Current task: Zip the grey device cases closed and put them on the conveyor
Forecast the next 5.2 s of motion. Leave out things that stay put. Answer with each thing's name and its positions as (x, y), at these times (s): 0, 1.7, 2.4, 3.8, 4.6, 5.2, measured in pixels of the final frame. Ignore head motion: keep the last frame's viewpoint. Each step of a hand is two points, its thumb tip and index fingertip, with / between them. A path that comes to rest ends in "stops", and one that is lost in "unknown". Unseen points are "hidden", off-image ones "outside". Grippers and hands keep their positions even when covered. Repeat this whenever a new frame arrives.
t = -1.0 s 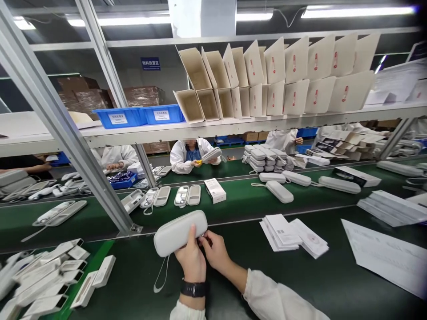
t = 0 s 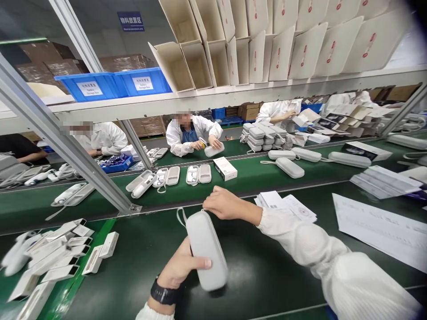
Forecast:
grey zip case with wrist strap: (206, 250) (302, 168) stops
grey zip case with wrist strap: (199, 174) (189, 171) (204, 189) (193, 242) (187, 236) (195, 269)
left hand: (210, 264)/(207, 240) (184, 176)/(182, 179) (197, 191)/(194, 188) (182, 240)/(182, 236) (188, 229)/(194, 222) (197, 279)/(206, 261)
right hand: (206, 211)/(207, 216) (201, 171)/(204, 173) (223, 198)/(221, 189) (223, 212)/(221, 219) (220, 254)/(211, 255) (220, 227)/(218, 237)

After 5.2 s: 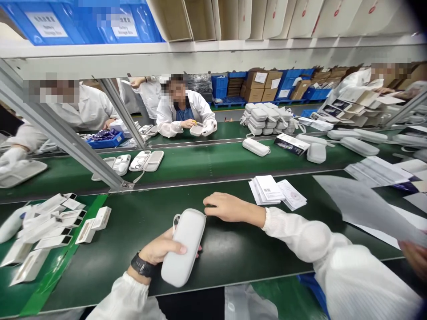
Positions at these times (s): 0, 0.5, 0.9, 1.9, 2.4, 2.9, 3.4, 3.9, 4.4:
grey zip case with wrist strap: (183, 246) (173, 252) (183, 162) (254, 153) stops
grey zip case with wrist strap: (146, 161) (146, 161) (146, 161) (172, 150) (166, 156) (145, 189) (138, 203) (135, 238) (139, 263)
left hand: (187, 252)/(197, 236) (181, 264)/(196, 245) (190, 179)/(188, 177) (165, 158)/(166, 161) (163, 168)/(162, 165) (150, 193)/(147, 187) (142, 203)/(140, 199) (137, 237)/(142, 225) (146, 259)/(154, 236)
right hand: (213, 206)/(210, 215) (199, 217)/(196, 219) (201, 179)/(203, 173) (177, 155)/(177, 154) (191, 168)/(193, 158) (182, 182)/(181, 187) (180, 189)/(178, 192) (180, 202)/(175, 208) (176, 224)/(181, 229)

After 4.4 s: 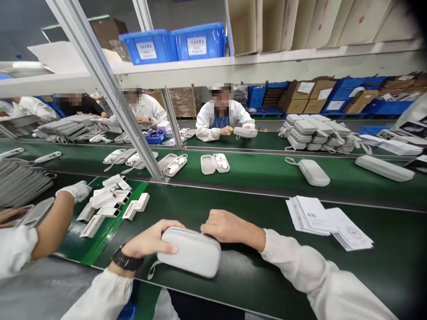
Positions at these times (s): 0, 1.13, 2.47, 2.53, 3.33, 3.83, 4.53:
grey zip case with wrist strap: (189, 252) (194, 240) (229, 184) (238, 175) (278, 164) stops
grey zip case with wrist strap: (172, 165) (172, 165) (172, 165) (172, 165) (225, 163) (213, 163) (185, 186)
left hand: (179, 252)/(186, 232) (200, 236)/(197, 230) unknown
right hand: (208, 226)/(210, 233) (216, 223)/(220, 229) (226, 185)/(231, 176) (236, 176)/(243, 171) (235, 163)/(232, 164) (232, 165)/(225, 163) (206, 199)/(203, 203)

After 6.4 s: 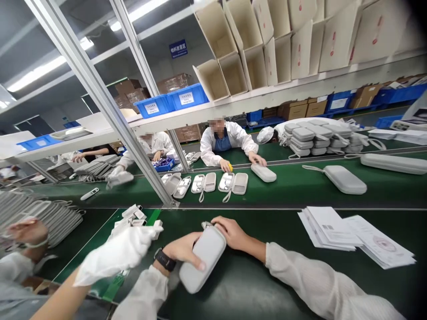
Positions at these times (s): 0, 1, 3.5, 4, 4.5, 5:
grey zip case with wrist strap: (203, 259) (274, 179) hidden (364, 164) stops
grey zip case with wrist strap: (234, 183) (234, 183) (210, 215) (202, 214) (192, 208) (193, 207)
left hand: (197, 231)/(191, 221) (234, 220)/(230, 221) (219, 220)/(220, 206) (216, 207)/(218, 205) (204, 207)/(203, 204) (204, 206)/(199, 205)
right hand: (217, 226)/(212, 228) (257, 178)/(258, 176) (236, 206)/(231, 203) (223, 211)/(226, 203) (217, 224)/(220, 221) (226, 220)/(227, 223)

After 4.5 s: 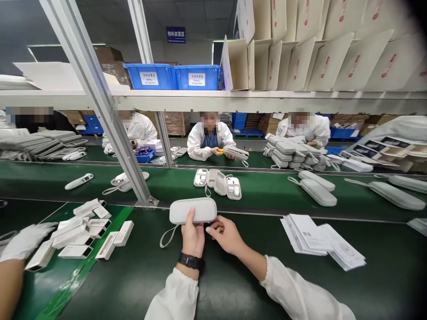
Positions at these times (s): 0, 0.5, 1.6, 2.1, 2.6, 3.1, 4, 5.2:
grey zip case with wrist strap: (193, 211) (192, 211) (207, 242) (219, 227) (226, 181) (243, 179) (246, 182) (314, 175)
grey zip case with wrist strap: (228, 186) (228, 186) (228, 186) (228, 186) (279, 177) (300, 171) (300, 171) (320, 181)
left hand: (193, 208)/(191, 205) (194, 207)/(186, 205) (214, 249)/(217, 230) (218, 226)/(216, 216) (223, 181)/(215, 180) (241, 187)/(231, 175) (236, 197)/(240, 182) (239, 199)/(233, 194)
right hand: (206, 228)/(208, 225) (216, 224)/(216, 227) (226, 219)/(228, 225) (229, 207)/(222, 207) (261, 190)/(283, 181) (245, 179)/(244, 170) (243, 186)/(244, 186) (323, 184)/(324, 188)

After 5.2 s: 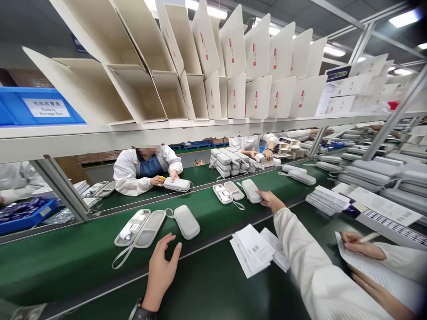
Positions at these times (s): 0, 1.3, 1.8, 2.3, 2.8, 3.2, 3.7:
grey zip case with wrist strap: (251, 190) (114, 294) outside outside outside outside outside
left hand: (179, 245)/(175, 237) (127, 249)/(123, 246) (141, 272)/(141, 264) outside (166, 304)/(160, 281) (170, 305)/(161, 291) (169, 295)/(161, 290)
right hand: (255, 189)/(257, 193) (171, 259)/(168, 263) (175, 266)/(173, 272) (160, 308)/(164, 315) (161, 279)/(159, 268) (162, 283)/(161, 288) (164, 268)/(166, 272)

